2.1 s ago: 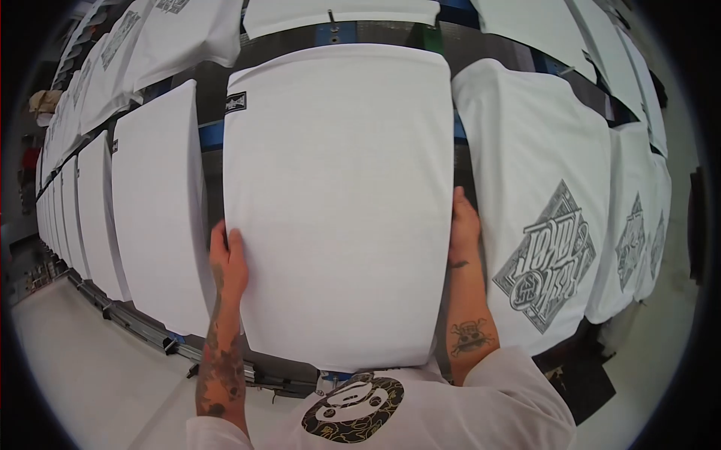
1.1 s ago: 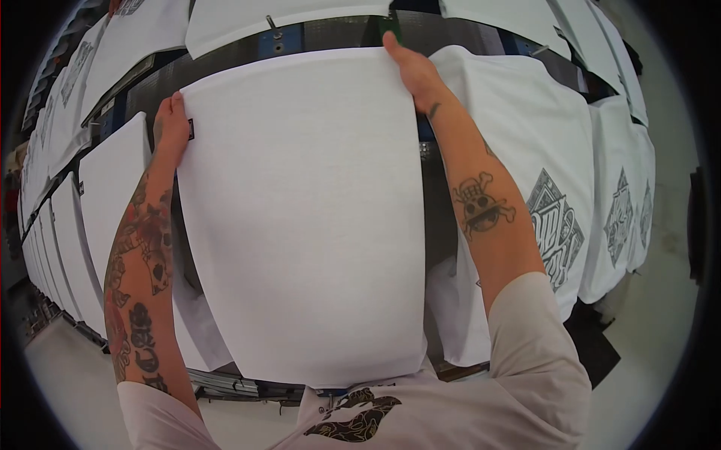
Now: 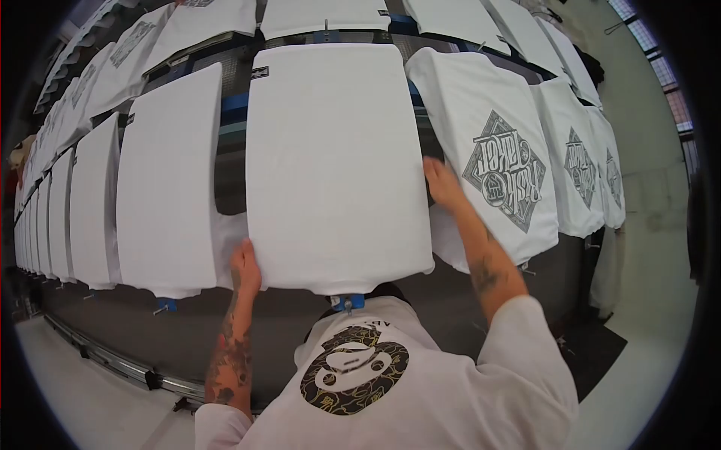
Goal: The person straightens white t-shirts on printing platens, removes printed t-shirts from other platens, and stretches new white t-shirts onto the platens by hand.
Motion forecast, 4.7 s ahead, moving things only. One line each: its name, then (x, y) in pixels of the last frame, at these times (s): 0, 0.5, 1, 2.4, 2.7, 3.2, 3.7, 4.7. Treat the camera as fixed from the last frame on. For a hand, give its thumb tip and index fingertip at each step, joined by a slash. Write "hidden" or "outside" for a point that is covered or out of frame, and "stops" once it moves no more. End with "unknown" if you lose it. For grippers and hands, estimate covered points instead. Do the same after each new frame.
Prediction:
white t-shirt with black hem label: (336, 174) (341, 177) (348, 190) (338, 190) (343, 191) (337, 180) (336, 170) (321, 158)
white t-shirt with diamond print: (490, 157) (490, 157) (490, 157) (490, 157) (490, 157) (490, 157) (490, 157) (472, 168)
left hand: (248, 243)/(250, 240) (250, 266)/(255, 262) (232, 281)/(241, 276) (228, 285)/(236, 277) (228, 285)/(234, 278) (242, 289)/(244, 292) (272, 231)/(248, 220) (449, 117)/(444, 109)
right hand: (426, 160)/(428, 160) (434, 258)/(426, 255) (455, 271)/(448, 273) (453, 270)/(449, 273) (454, 271)/(448, 275) (457, 276)/(454, 278) (391, 263)/(393, 252) (445, 58)/(446, 53)

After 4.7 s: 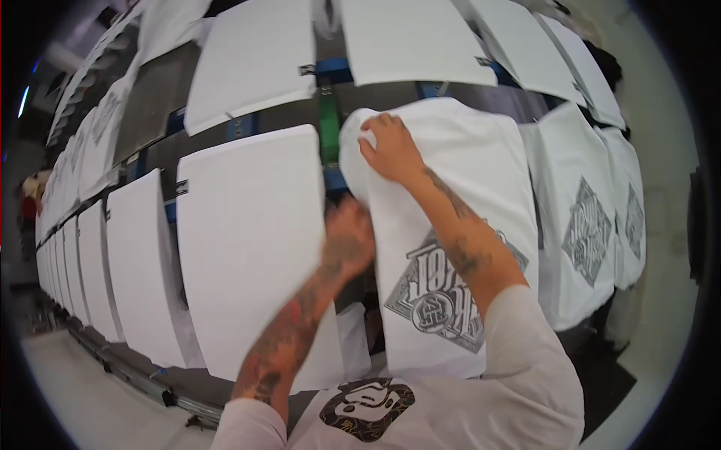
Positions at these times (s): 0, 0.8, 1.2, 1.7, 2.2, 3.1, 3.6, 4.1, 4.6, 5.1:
white t-shirt with diamond print: (445, 242) (383, 411) outside outside (548, 399) (591, 416) (584, 429) (556, 437) (546, 426) (463, 416)
right hand: (365, 140)/(369, 129) (486, 175)/(487, 165) (559, 293)/(552, 290) (571, 351)/(569, 354) (631, 359)/(627, 364) unknown

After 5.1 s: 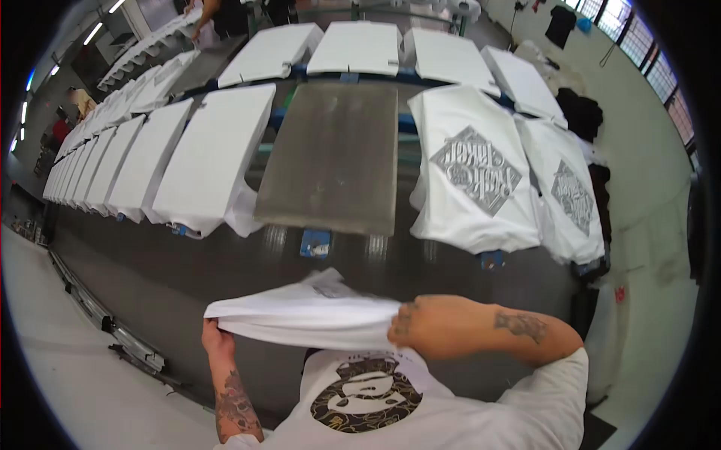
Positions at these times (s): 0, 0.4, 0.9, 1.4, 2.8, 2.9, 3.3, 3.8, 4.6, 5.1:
white t-shirt with diamond print: (315, 315) (274, 289) (327, 257) (345, 147) (343, 132) (339, 129) (333, 142) (327, 154) (330, 162) (324, 166)
left hand: (214, 316)/(211, 304) (182, 281)/(183, 275) (255, 273)/(260, 251) (274, 102)/(274, 94) (296, 111)/(290, 103) (283, 141)/(276, 133) (257, 210)/(260, 216) (250, 208)/(264, 215) (253, 216)/(255, 228) (242, 225)/(247, 234)
right hand: (412, 340)/(402, 336) (355, 310)/(355, 301) (392, 252)/(401, 251) (406, 109)/(411, 117) (390, 90)/(397, 96) (392, 86)/(399, 89) (389, 164)/(393, 149) (396, 225)/(385, 232) (397, 232)/(392, 243) (401, 246)/(398, 259)

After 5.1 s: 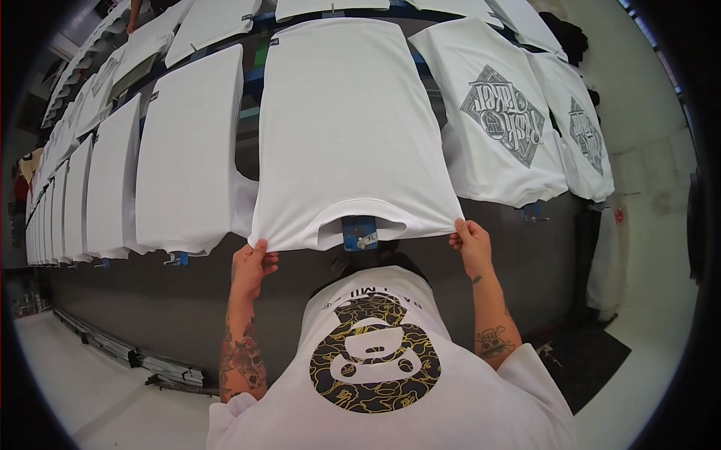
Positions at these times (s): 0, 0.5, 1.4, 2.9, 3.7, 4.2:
left hand: (264, 239)/(271, 245) (265, 250)/(272, 254) (277, 242)/(280, 246) (271, 240)/(275, 243) (256, 238)/(263, 226) (245, 241)/(249, 233)
right hand: (459, 219)/(457, 233) (461, 228)/(459, 242) (444, 225)/(443, 237) (440, 234)/(438, 245) (450, 205)/(444, 202) (453, 220)/(453, 215)

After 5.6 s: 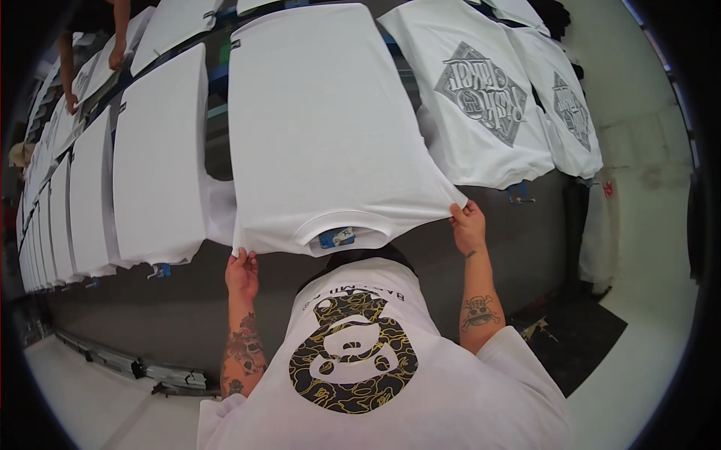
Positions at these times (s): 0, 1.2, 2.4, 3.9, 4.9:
white t-shirt with diamond print: (327, 133) (316, 101) (311, 75) (315, 81) (319, 114)
left hand: (240, 247)/(241, 245) (239, 146)/(232, 150) (237, 143)/(239, 154) (229, 29)/(226, 32) (229, 229)/(264, 239)
right hand: (452, 204)/(455, 199) (402, 124)/(404, 130) outside/(375, 5) outside/(358, 5) (430, 187)/(412, 215)

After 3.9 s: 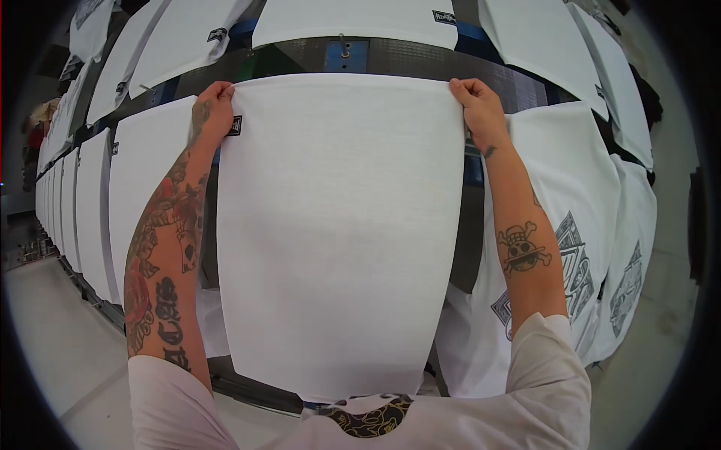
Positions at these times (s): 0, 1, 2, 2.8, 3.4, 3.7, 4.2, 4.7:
white t-shirt with diamond print: (340, 231) (337, 272) (341, 321) (308, 325) (330, 333) (336, 333) (330, 328) (314, 330)
left hand: (228, 85)/(228, 85) (223, 353)/(256, 362) (216, 354)/(221, 347) (215, 359)/(217, 355) (215, 359)/(217, 354) (215, 360)/(218, 356) stops
right hand: (452, 80)/(451, 87) (429, 375)/(405, 375) (442, 396)/(434, 383) (431, 398)/(428, 392) (435, 401)/(431, 397) (439, 402)/(432, 396) (440, 395)/(429, 391) (437, 398)/(429, 391)

